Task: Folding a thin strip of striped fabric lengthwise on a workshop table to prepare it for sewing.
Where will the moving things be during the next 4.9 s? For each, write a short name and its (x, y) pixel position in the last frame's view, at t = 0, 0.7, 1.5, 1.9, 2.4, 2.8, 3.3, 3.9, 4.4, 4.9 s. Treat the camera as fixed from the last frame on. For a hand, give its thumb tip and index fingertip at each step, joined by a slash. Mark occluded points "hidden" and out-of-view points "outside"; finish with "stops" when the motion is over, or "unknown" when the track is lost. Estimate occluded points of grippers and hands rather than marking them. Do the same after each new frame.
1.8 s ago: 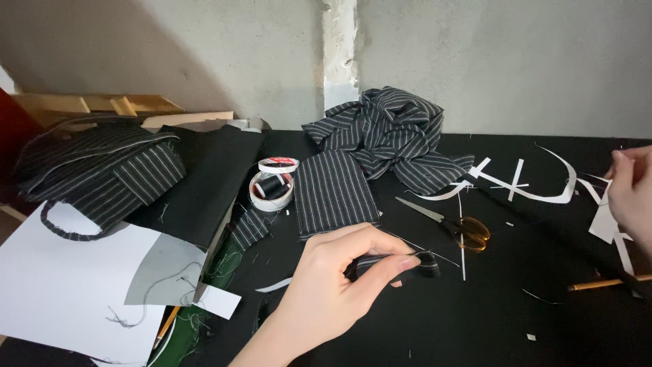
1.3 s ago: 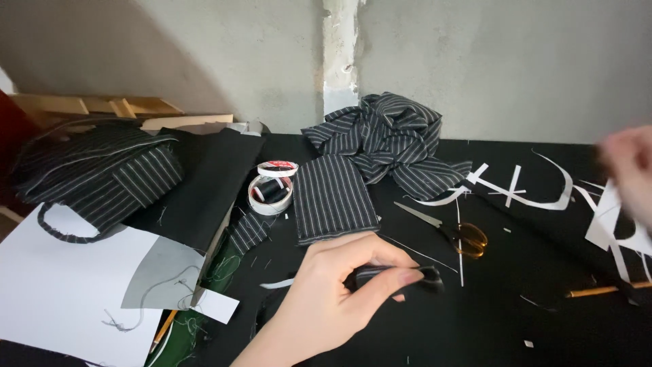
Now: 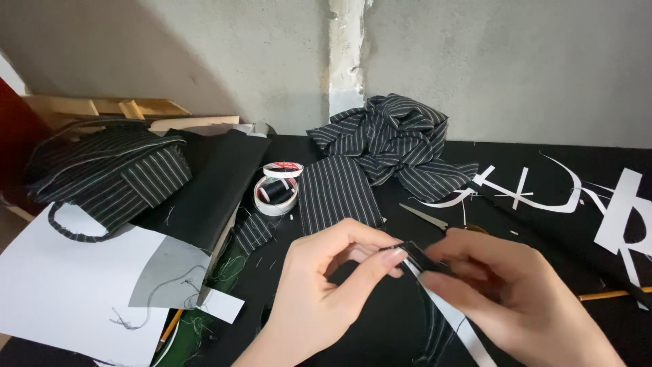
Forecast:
sewing needle with thread: hidden (427, 255) (426, 262) (429, 272) (428, 272) (430, 263) (426, 269) (422, 275) (424, 276) (427, 268)
left hand: (398, 254)/(402, 250) (399, 254)/(398, 246) (406, 262)/(409, 250) (406, 266)/(407, 254) (405, 267)/(406, 256) (401, 260)/(402, 248) (402, 260)/(401, 251) (410, 261)/(405, 255) stops
right hand: (429, 277)/(428, 275) (449, 267)/(418, 256) (447, 273)/(426, 263) (447, 281)/(431, 273) (444, 290)/(423, 268) (446, 286)/(418, 247) (433, 292)/(414, 253) (430, 282)/(415, 264) (432, 292)/(413, 259) (438, 285)/(413, 256)

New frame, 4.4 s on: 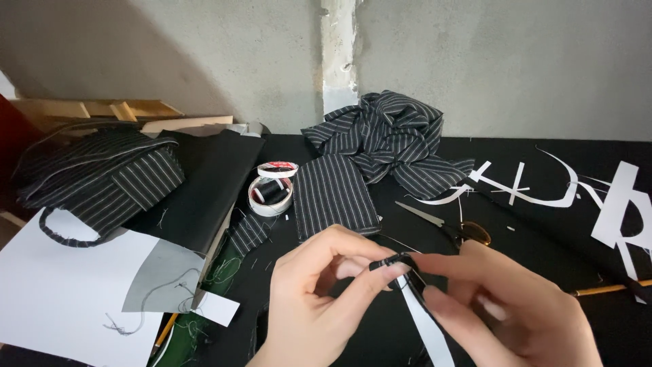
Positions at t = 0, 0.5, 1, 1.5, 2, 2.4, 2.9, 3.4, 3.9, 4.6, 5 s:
striped fabric strip with white backing: (407, 267) (410, 264) (407, 268) (409, 296) (410, 285) (396, 263) (408, 272) (349, 222) (370, 237) (399, 269) (412, 273)
sewing needle with thread: (418, 278) (420, 271) (416, 265) (416, 286) (415, 278) (394, 248) (396, 241) hidden hidden hidden hidden
left hand: (402, 268)/(392, 254) (402, 267)/(396, 255) (379, 261)/(397, 262) (402, 284)/(404, 288) (395, 294)/(405, 286) (368, 254)/(381, 251) (378, 262)/(395, 263) (319, 216)/(330, 213) (349, 232)/(359, 230) (387, 260)/(386, 258) (403, 273)/(399, 261)
right hand: (426, 295)/(407, 262) (432, 288)/(406, 259) (424, 279)/(426, 292) (420, 287)/(430, 303) (418, 285)/(432, 298) (407, 271)/(413, 298) (452, 256)/(438, 257) (482, 354)/(442, 301) outside/(481, 350) (517, 187)/(523, 208) outside

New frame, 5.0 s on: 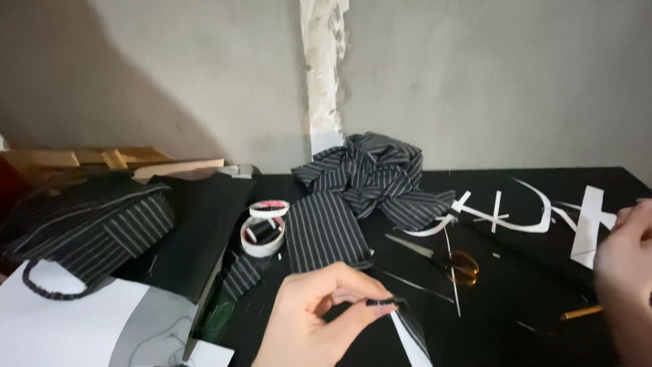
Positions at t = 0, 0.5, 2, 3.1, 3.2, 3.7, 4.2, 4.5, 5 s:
striped fabric strip with white backing: (401, 310) (407, 320) (364, 303) (359, 341) (362, 335) (364, 325) (367, 319) (364, 321) (353, 319)
left hand: (393, 310)/(389, 298) (399, 319)/(394, 306) (367, 315)/(367, 296) (380, 345)/(394, 328) (391, 350)/(391, 328) (385, 328)/(383, 323) (399, 318)/(393, 307) (398, 319)/(395, 315) (373, 315)/(371, 325)

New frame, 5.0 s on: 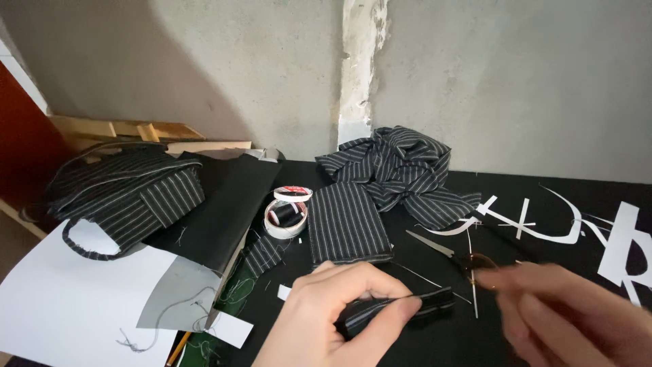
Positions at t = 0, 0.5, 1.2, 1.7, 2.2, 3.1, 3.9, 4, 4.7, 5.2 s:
striped fabric strip with white backing: (392, 305) (394, 339) (432, 314) (425, 278) (376, 305) (398, 331) (403, 331) (403, 328) (404, 321) (412, 318)
sewing needle with thread: hidden (454, 333) (442, 305) (430, 304) (423, 304) (412, 320) hidden hidden (401, 315) (401, 307)
left hand: (413, 302)/(410, 312) (430, 335)/(424, 341) (419, 299)/(412, 313) (401, 265)/(402, 291) (382, 301)/(384, 309) (401, 325)/(398, 330) (383, 325)/(386, 343) (379, 332)/(388, 343) (387, 317)/(391, 324) (393, 318)/(401, 325)
right hand: (518, 305)/(468, 269) (467, 347)/outside (448, 315)/(488, 354) (434, 275)/(451, 305) (435, 311)/(418, 323) (423, 328)/(434, 354) (410, 326)/(413, 343) (408, 327)/(411, 341) (406, 342)/(402, 333) (409, 331)/(411, 332)

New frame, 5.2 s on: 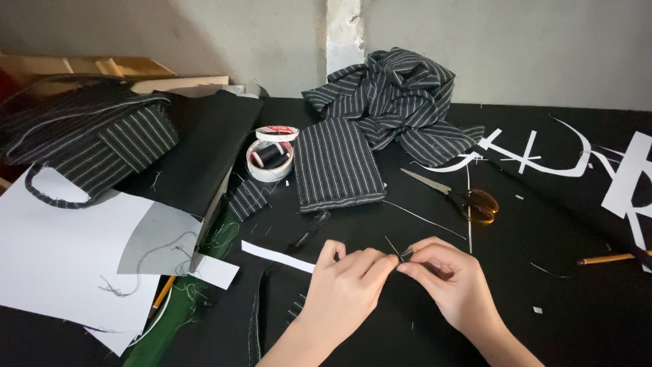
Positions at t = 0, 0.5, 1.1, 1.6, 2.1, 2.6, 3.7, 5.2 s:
striped fabric strip with white backing: (403, 258) (412, 270) (409, 276) (393, 267) (391, 265) (398, 273) (391, 253) (411, 290)
left hand: (383, 258)/(392, 264) (397, 266)/(398, 275) (393, 268)/(398, 274) (381, 264)/(385, 268) (382, 263)/(383, 266) (395, 275)/(392, 255) (386, 267)/(397, 269) (409, 292)/(406, 284)
right hand: (401, 271)/(402, 271) (423, 251)/(411, 254) (614, 217)/(616, 218) unknown

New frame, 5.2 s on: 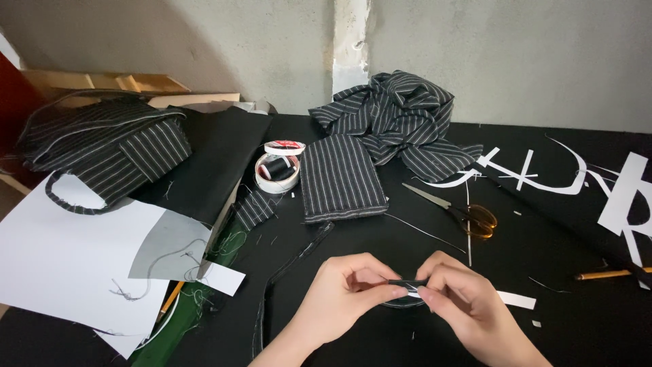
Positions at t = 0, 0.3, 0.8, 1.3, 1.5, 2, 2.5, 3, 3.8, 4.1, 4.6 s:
striped fabric strip with white backing: (406, 291) (405, 288) (405, 286) (400, 283) (399, 285) (399, 275) (403, 282) (406, 286) (402, 292) (399, 288) (401, 286)
sewing needle with thread: hidden hidden hidden hidden hidden (411, 265) (407, 266) (407, 277) hidden hidden (393, 266)
left hand: (405, 291)/(402, 284) (403, 288)/(395, 287) (394, 283)/(396, 285) (391, 278)/(391, 280) (393, 276)/(388, 275) (387, 269)/(382, 269) (394, 277)/(390, 277) (399, 284)/(394, 280) (390, 284)/(393, 289) (392, 278)/(391, 280) (395, 279)/(392, 281)
right hand: (422, 291)/(434, 312) (417, 289)/(429, 310) (414, 285)/(416, 300) (401, 283)/(402, 292) (406, 286)/(403, 292) (420, 277)/(419, 294) (420, 278)/(414, 283) (419, 282)/(433, 302) (405, 280)/(419, 296) (403, 281)/(408, 293) (402, 287)/(402, 288)

